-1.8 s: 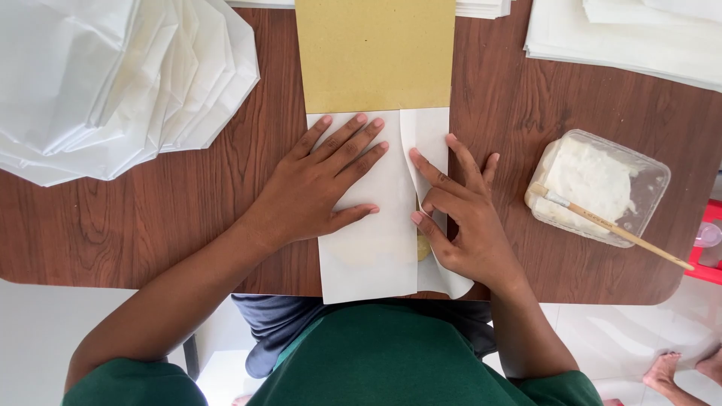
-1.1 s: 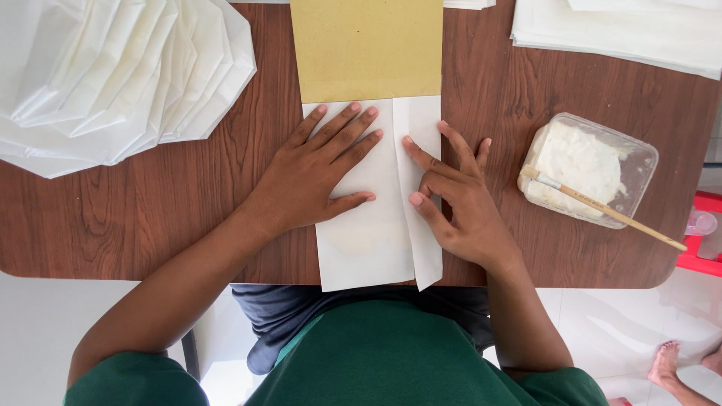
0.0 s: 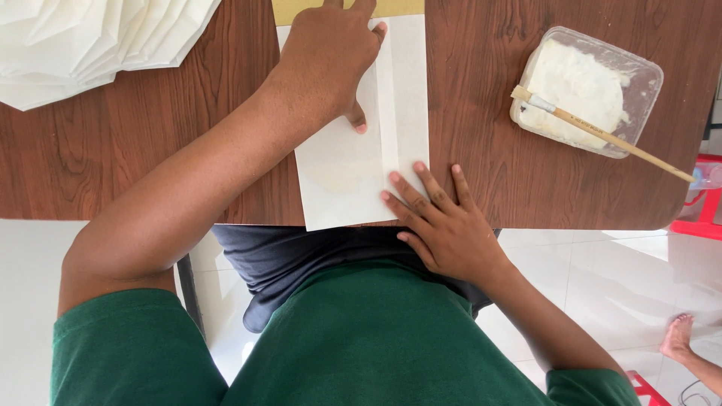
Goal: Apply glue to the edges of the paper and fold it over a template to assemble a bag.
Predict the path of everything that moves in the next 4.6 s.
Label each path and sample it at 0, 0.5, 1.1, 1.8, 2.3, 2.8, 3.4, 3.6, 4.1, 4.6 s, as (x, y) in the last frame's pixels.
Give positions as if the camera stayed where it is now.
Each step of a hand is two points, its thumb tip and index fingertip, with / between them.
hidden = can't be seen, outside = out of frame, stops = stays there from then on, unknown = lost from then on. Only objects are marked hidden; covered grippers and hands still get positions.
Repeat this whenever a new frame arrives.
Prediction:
white paper bag: (359, 126) (362, 127) (363, 127) (357, 131) (357, 133) (355, 137) (354, 114) (355, 105) (358, 101) (362, 100)
yellow cardboard template: (350, 6) (350, 6) outside outside outside outside stops
left hand: (362, 140)/(370, 30) (365, 138)/(363, 38) (359, 227)/(360, 186) (331, 223)/(359, 195) (315, 191)/(344, 169) (358, 197)/(348, 151) (348, 144)/(350, 143) (356, 134)/(353, 137) (356, 119)/(349, 126) (360, 99)/(350, 113)
right hand: (396, 235)/(381, 193) (401, 280)/(387, 233) (433, 178)/(426, 166) (438, 177)/(427, 171) (433, 175)/(423, 162) (410, 164)/(413, 164) (381, 147)/(386, 143) (377, 140)/(386, 141) (381, 123)/(387, 137) (377, 116)/(390, 131)

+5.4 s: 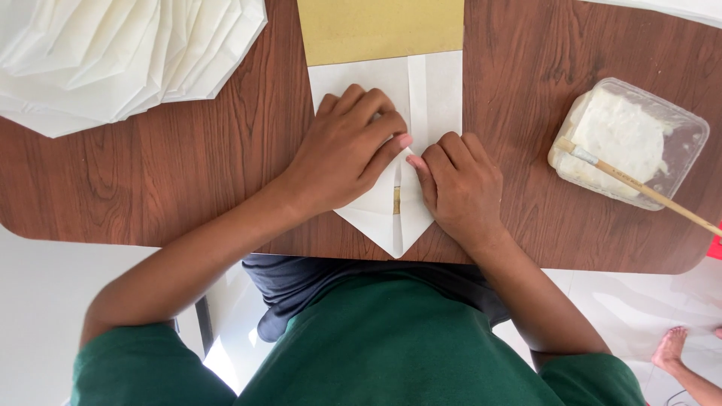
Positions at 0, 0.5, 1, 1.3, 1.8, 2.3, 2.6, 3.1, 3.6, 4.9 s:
wooden glue brush: (641, 188) (641, 188) (641, 188) (641, 188) (641, 188) (641, 188) (641, 188) (641, 188) (645, 195) (625, 203)
left hand: (402, 137)/(395, 140) (403, 124)/(384, 132) (375, 184)/(386, 159) (373, 186)/(388, 157) (386, 146)/(382, 151) (380, 161)/(396, 140) (385, 183)/(406, 133) (388, 185)/(410, 134) (386, 181)/(404, 134) (385, 170)/(398, 139)
right hand: (412, 154)/(429, 169) (414, 154)/(428, 155) (417, 154)/(406, 151) (417, 158)/(408, 147) (415, 150)/(421, 152) (414, 149)/(434, 161) (395, 207)/(389, 180) (501, 273)/(492, 269) outside/(710, 212) outside

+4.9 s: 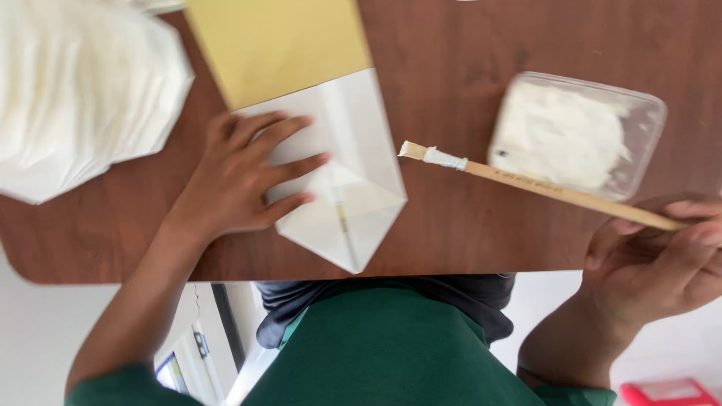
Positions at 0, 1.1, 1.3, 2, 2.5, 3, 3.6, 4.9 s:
wooden glue brush: (564, 194) (459, 281) (449, 266) (484, 253) (482, 261) (469, 262) (447, 282) (509, 239)
left hand: (315, 191)/(324, 160) (308, 212)/(325, 165) stops
right hand: (714, 231)/(673, 215) (480, 299)/(473, 277) (470, 288)/(463, 265) (515, 266)/(520, 254) (515, 267)/(519, 256) (488, 265)/(500, 251) (464, 300)/(468, 285) (587, 259)/(582, 248)

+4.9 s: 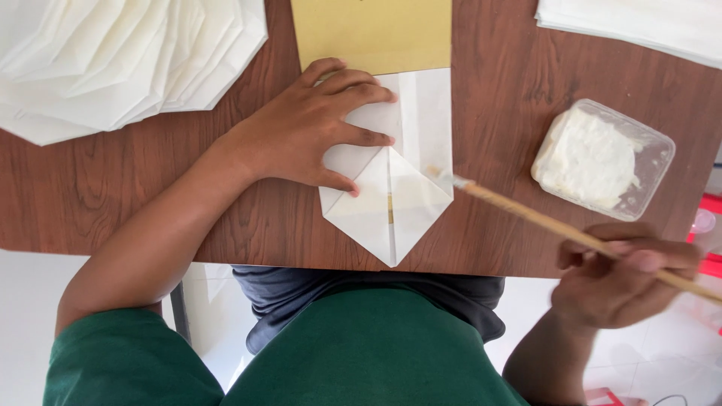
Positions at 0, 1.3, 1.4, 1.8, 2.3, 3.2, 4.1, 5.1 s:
white paper bag: (384, 164) (389, 160) (387, 160) (373, 166) (367, 166) stops
wooden glue brush: (578, 236) (614, 179) stops
left hand: (356, 192)/(387, 146) (370, 178)/(352, 180) (368, 177)/(354, 177) (345, 178)/(346, 181) (337, 179)/(342, 185) (332, 180)/(329, 185) (324, 187)/(328, 189) (360, 195)/(325, 194)
right hand: (653, 257)/(636, 250) (588, 280)/(574, 296) (492, 256)/(494, 257) (403, 173)/(406, 168) (396, 179)/(398, 181) (391, 175)/(401, 179) (400, 185)/(397, 192) (379, 190)/(377, 167)

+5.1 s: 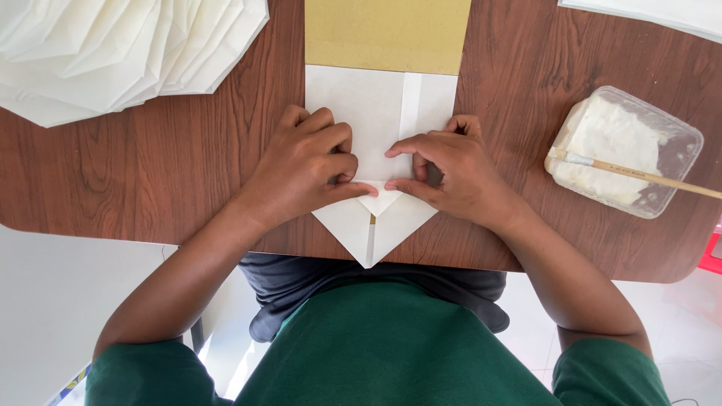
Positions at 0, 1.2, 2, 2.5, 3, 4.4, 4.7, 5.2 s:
white paper bag: (377, 160) (379, 164) (395, 99) (376, 98) (363, 140) (369, 154) stops
yellow cardboard template: (386, 35) (388, 17) outside outside (350, 32) (364, 36) stops
left hand: (371, 185)/(336, 184) (336, 178)/(312, 118) (341, 131)/(324, 71) (359, 216)/(363, 187) (353, 259)/(349, 227) (357, 240)/(350, 240) (357, 235)/(351, 238) (371, 225)/(369, 225)
right hand: (391, 180)/(390, 157) (444, 139)/(475, 109) (461, 154)/(470, 112) (409, 206)/(407, 204) (388, 238)/(393, 236) (409, 226)/(410, 229) (397, 231)/(403, 229) (392, 224)/(402, 222)

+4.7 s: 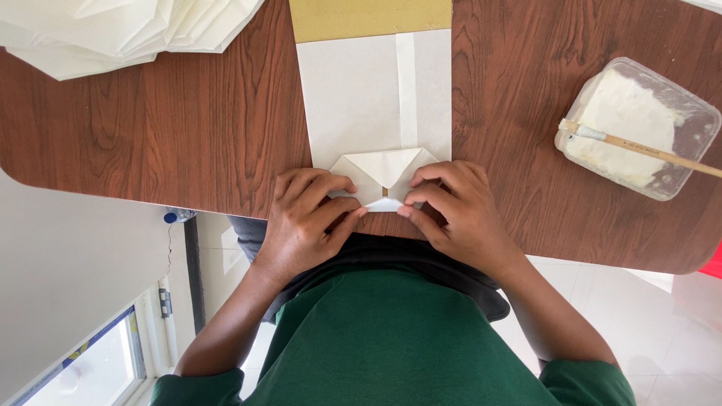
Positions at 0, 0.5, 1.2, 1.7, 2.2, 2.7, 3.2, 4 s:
white paper bag: (378, 124) (380, 122) (380, 121) (381, 120) (383, 130) (394, 132) (398, 127) (386, 123)
yellow cardboard template: (372, 18) (372, 18) (372, 18) (372, 18) (372, 18) (372, 18) (372, 18) outside
wooden glue brush: (644, 150) (644, 150) (644, 150) (644, 150) (644, 150) (644, 150) (666, 152) outside
left hand: (363, 207)/(356, 209) (377, 196)/(375, 195) (373, 181)/(370, 182) (368, 182)/(372, 185) (371, 207)/(381, 172) (394, 235)/(390, 176) (396, 181)/(390, 178) (375, 162)/(356, 127)
right hand: (402, 204)/(409, 202) (398, 197)/(408, 195) (393, 176)/(408, 182) (412, 196)/(422, 185) (393, 222)/(407, 169) outside outside outside

